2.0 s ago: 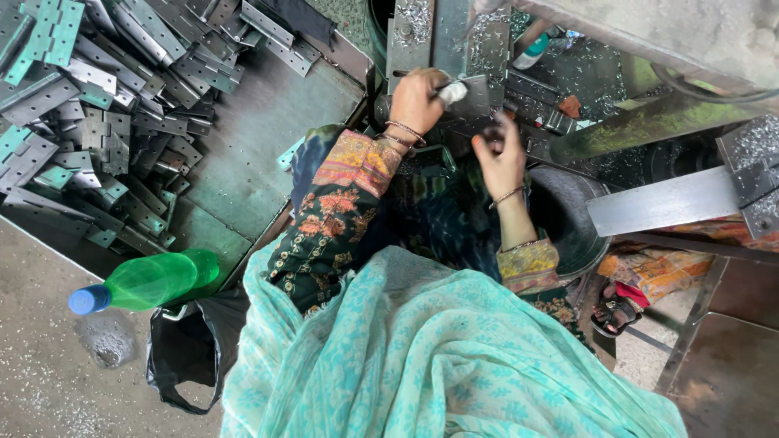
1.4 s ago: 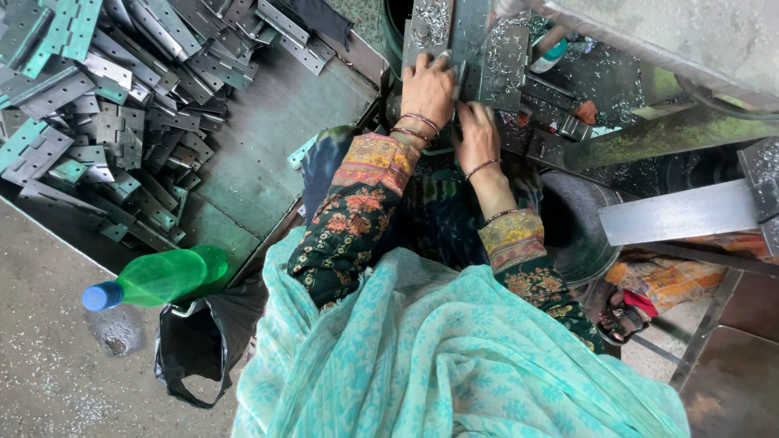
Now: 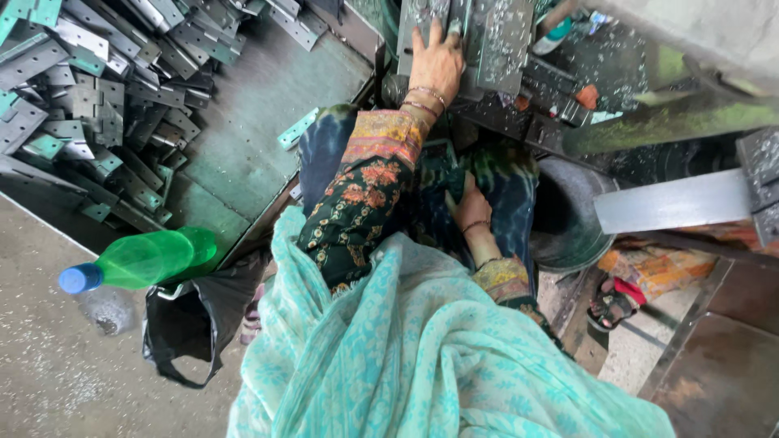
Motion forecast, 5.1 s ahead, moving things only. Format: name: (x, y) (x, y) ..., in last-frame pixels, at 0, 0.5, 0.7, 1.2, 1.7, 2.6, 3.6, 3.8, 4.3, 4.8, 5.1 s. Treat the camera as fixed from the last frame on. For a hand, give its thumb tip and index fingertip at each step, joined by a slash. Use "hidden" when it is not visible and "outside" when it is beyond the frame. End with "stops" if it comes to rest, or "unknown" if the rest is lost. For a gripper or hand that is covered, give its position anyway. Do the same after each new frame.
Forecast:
steel butt hinge: (298, 129) (298, 129) (298, 129) (298, 129) (298, 129) (322, 130) (479, 70) (471, 70) (464, 51) (470, 43) (478, 30)
bent metal lever with dark grip: (454, 184) (447, 189) (452, 183) (455, 187) (453, 176) (466, 166) (450, 181) (452, 180) (449, 177) (439, 186) (447, 182)
left hand: (452, 60)/(453, 43) (453, 54)/(449, 48) (454, 66)/(448, 59) (460, 57)/(453, 46) (304, 72)/(293, 56) (298, 125)/(303, 102) (439, 110)/(438, 87) (428, 109)/(428, 92) (439, 90)/(430, 88) (434, 82)/(432, 75) (432, 78)/(431, 75)
right hand: (441, 193)/(462, 170) (437, 200)/(460, 176) (442, 194)/(464, 170) (444, 193)/(464, 170) (445, 194)/(464, 167) (455, 184)/(475, 162) (439, 197)/(461, 166) (441, 194)/(462, 166) (438, 192)/(463, 172) (430, 197)/(453, 177) (436, 197)/(459, 172)

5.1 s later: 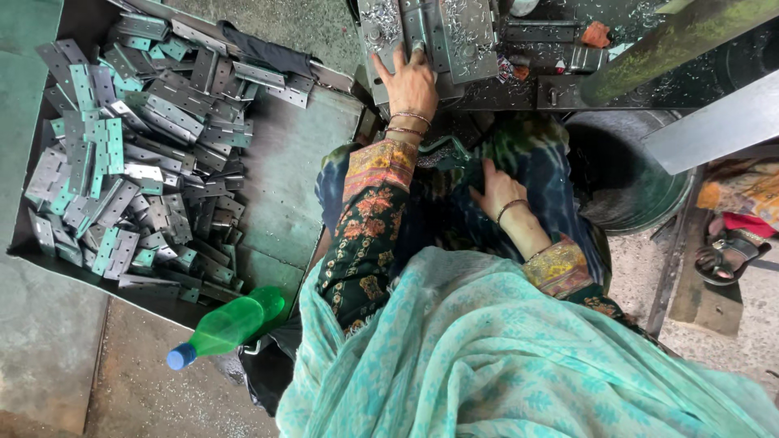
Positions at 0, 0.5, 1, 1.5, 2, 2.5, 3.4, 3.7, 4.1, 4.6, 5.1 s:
steel butt hinge: (422, 33) (424, 31) (422, 25) (424, 22) (425, 23) (422, 16) (418, 13) (418, 10) (439, 54) (453, 45) (477, 87)
bent metal lever with dark grip: (476, 174) (475, 179) (477, 174) (478, 174) (474, 176) (478, 177) (472, 179) (475, 168) (489, 154) (497, 147) (488, 173)
left hand: (423, 80)/(423, 76) (421, 77)/(422, 72) (419, 64)/(418, 49) (425, 72)/(418, 60) (425, 70)/(421, 55) (418, 53)/(415, 36) (411, 49)/(412, 30) (420, 47)/(413, 26) (440, 99)/(428, 77) (443, 78)/(441, 63) (436, 85)/(437, 72)
right hand: (470, 192)/(488, 158) (470, 194)/(486, 162) (475, 196)/(492, 165) (472, 191)/(489, 161) (467, 195)/(485, 168) (472, 192)/(489, 161) (466, 193)/(483, 167) (471, 187)/(487, 162) (480, 172)/(498, 149) (485, 166)/(503, 138) (491, 102)/(508, 73)

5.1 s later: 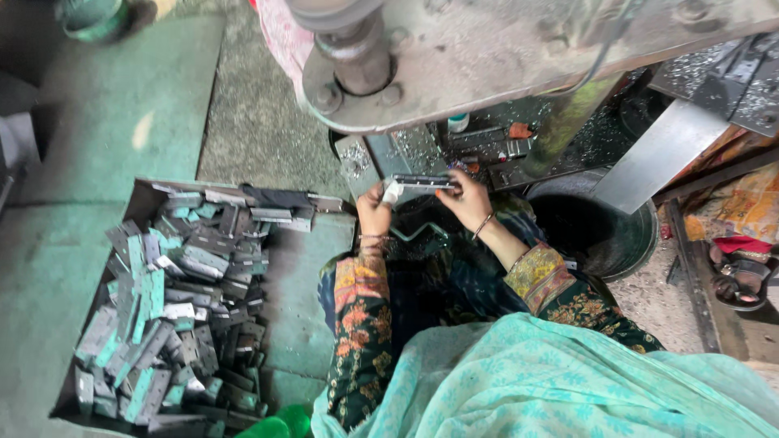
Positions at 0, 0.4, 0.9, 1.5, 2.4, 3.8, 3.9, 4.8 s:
steel butt hinge: (421, 184) (396, 183) (387, 171) (384, 160) (379, 150) (377, 148) (378, 145) (368, 147)
left hand: (394, 189)/(393, 181) (391, 193)/(379, 175) (396, 193)/(388, 185) (399, 181)/(387, 172) (389, 175)/(379, 167) (389, 174)/(379, 164) (389, 176)/(380, 168) (323, 206)/(314, 195)
right hand: (438, 192)/(443, 170) (419, 204)/(407, 189) (454, 268)/(453, 233) (456, 270)/(460, 238) (450, 266)/(458, 238) stops

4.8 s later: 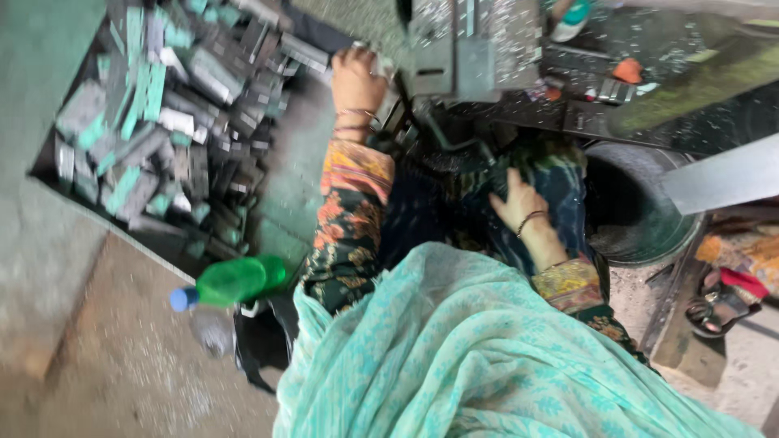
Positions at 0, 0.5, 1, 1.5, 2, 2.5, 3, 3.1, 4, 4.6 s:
steel butt hinge: (330, 75) (330, 75) (321, 102) (334, 184) (337, 166) (453, 67) (464, 34) (465, 35) (463, 15) (461, 9)
left hand: (381, 70)/(374, 51) (358, 116)/(347, 100) (354, 127)/(347, 113) (338, 187)/(317, 177) (335, 165)/(309, 148) (461, 117)/(461, 83) (467, 84)/(478, 62) (470, 80)/(477, 61) (467, 63)/(464, 53) (469, 43)/(460, 39)

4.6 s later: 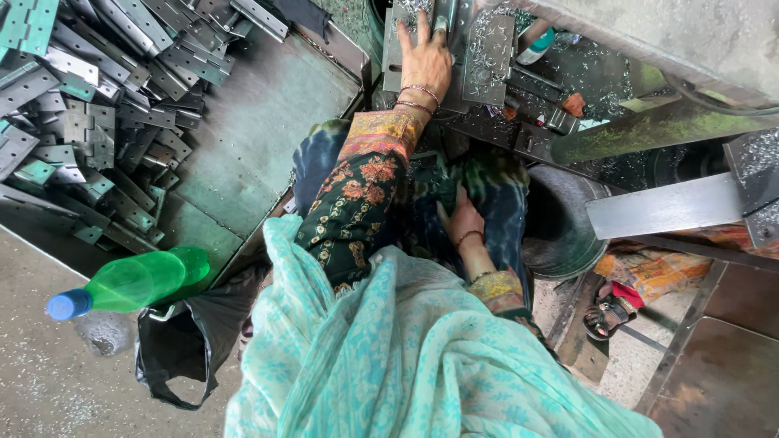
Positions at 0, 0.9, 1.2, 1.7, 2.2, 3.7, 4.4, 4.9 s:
steel butt hinge: (448, 17) (453, 16) (443, 30) (444, 69) (457, 85) (455, 39) (451, 25) (449, 29)
bent metal lever with dark grip: (448, 195) (450, 194) (451, 187) (457, 185) (459, 180) (459, 186) (458, 186) (451, 189)
left hand: (449, 53)/(439, 46) (446, 62)/(445, 41) (431, 88)/(433, 75) (433, 110)/(431, 101) (448, 87)/(451, 75) (441, 83)/(441, 74) (443, 69)/(443, 58) (449, 75)/(440, 68)
right hand: (438, 203)/(461, 179) (439, 203)/(461, 183) (443, 201)/(463, 186) (448, 196)/(470, 176) (469, 154)/(489, 129) (451, 204)/(472, 173) (451, 205)/(472, 176) (443, 200)/(463, 175)

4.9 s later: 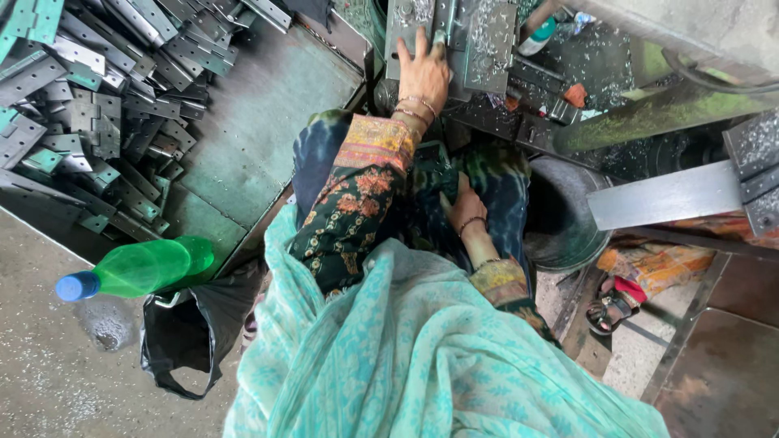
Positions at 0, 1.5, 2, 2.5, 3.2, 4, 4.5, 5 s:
steel butt hinge: (448, 24) outside outside outside outside outside hidden hidden
bent metal lever with dark grip: (449, 184) (445, 171) (446, 161) (444, 164) (448, 185) (482, 201) (564, 195) (564, 195)
handful of steel hinges: hidden hidden hidden (131, 58) (261, 114) stops
steel butt hinge: hidden hidden hidden hidden hidden (252, 180) (264, 168) (268, 159)
right hand: (442, 195)/(461, 171) (449, 184)/(464, 149) (453, 177)/(466, 144) (450, 179)/(463, 144) (446, 188)/(461, 157) (466, 193)/(484, 163) (516, 232)/(522, 221) (532, 229)/(545, 231)

